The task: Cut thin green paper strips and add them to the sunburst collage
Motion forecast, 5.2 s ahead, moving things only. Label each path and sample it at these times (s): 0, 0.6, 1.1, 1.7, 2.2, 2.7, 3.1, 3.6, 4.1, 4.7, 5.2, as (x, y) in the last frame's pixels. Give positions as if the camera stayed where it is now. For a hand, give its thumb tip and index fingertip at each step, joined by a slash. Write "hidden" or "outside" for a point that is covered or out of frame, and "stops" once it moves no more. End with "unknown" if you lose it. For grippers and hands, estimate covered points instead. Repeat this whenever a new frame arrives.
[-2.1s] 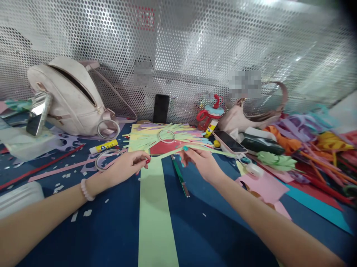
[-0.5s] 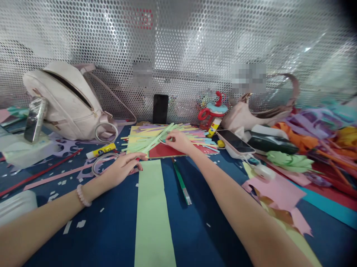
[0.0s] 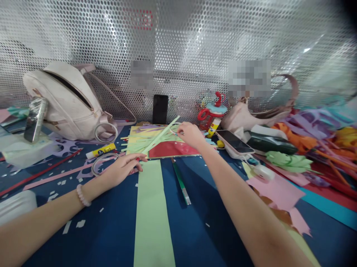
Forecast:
thin light green paper strip: (162, 135) (156, 143) (152, 144) (152, 146) (149, 147) stops
green craft knife: (181, 182) (181, 182) (181, 182) (181, 182) (182, 185) (171, 158) (159, 154) stops
thin silver metal ring: (176, 130) (164, 134) (161, 137) stops
left hand: (139, 159)/(146, 158) (140, 159)/(146, 152) (137, 161)/(144, 146) (143, 170)/(150, 162) (144, 172)/(149, 159) (145, 173)/(148, 158) (145, 173)/(149, 159) (144, 173)/(149, 160) (145, 173)/(148, 160) (144, 172)/(147, 159) (150, 171)/(151, 154)
right hand: (175, 133)/(178, 134) (166, 140)/(167, 138) (162, 145)/(162, 140) (164, 144)/(160, 141) (177, 174)/(181, 178) (177, 162)/(177, 161) (169, 158)/(164, 153) stops

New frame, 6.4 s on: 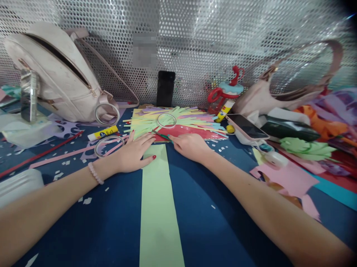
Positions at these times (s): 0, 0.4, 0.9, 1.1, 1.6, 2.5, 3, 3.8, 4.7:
thin light green paper strip: (154, 131) (154, 131) (154, 131) (154, 131) (154, 131) (153, 133) (148, 132) (130, 106) (132, 201)
green craft knife: (165, 137) (167, 137) (169, 136) (166, 138) (169, 137) (173, 136) (175, 136) (179, 126) (199, 137)
left hand: (155, 155)/(155, 139) (155, 155)/(155, 139) (154, 155)/(156, 139) (154, 155)/(156, 140) (153, 155)/(156, 140) (143, 143)/(146, 146) (138, 134)/(142, 134) (99, 96)/(108, 97) (158, 153)/(160, 149)
right hand: (175, 142)/(170, 137) (177, 141)/(171, 136) (177, 140)/(172, 135) (177, 142)/(171, 138) (178, 142)/(173, 136) (180, 140)/(174, 135) (179, 139)/(174, 132) (180, 135)/(184, 131) (165, 166)/(154, 153)

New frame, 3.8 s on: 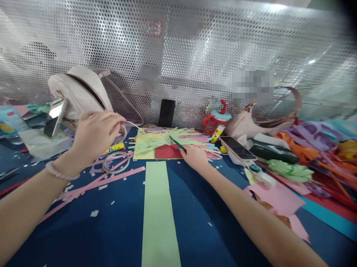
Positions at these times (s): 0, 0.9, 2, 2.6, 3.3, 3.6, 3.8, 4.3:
thin light green paper strip: (139, 128) (137, 214) (167, 185) (163, 187) (165, 183) (164, 178) (163, 180) (165, 178)
green craft knife: (179, 145) (196, 157) stops
left hand: (120, 121)/(125, 122) (162, 169)/(163, 166) (169, 192)/(161, 200) (168, 192)/(161, 197) (160, 180)/(153, 191) (164, 180)/(154, 195) (166, 178)/(154, 192) (165, 178)/(152, 195)
right hand: (180, 153)/(183, 150) (167, 181)/(158, 169) (172, 177)/(171, 184) (169, 190)/(175, 201) (171, 179)/(176, 190) (170, 185)/(164, 187) (167, 191)/(162, 187) (170, 185)/(163, 185)

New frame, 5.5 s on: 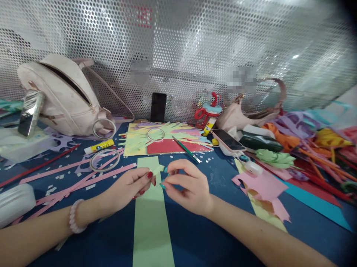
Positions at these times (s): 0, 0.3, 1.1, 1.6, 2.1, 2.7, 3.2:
thin light green paper strip: (158, 171) (153, 176) (154, 177) (154, 182) (140, 200) (147, 197) (145, 189)
left hand: (156, 171)/(147, 188) (154, 174)/(144, 189) (157, 178)/(152, 188) (153, 181)/(150, 190) (158, 183)/(150, 197) (146, 194)/(160, 188) (157, 187)/(160, 186)
right hand: (164, 181)/(162, 186) (160, 178)/(150, 176) (163, 172)/(150, 175) (163, 179)/(151, 179) (158, 177)/(148, 180) (155, 183)/(152, 181) (158, 183)/(153, 185)

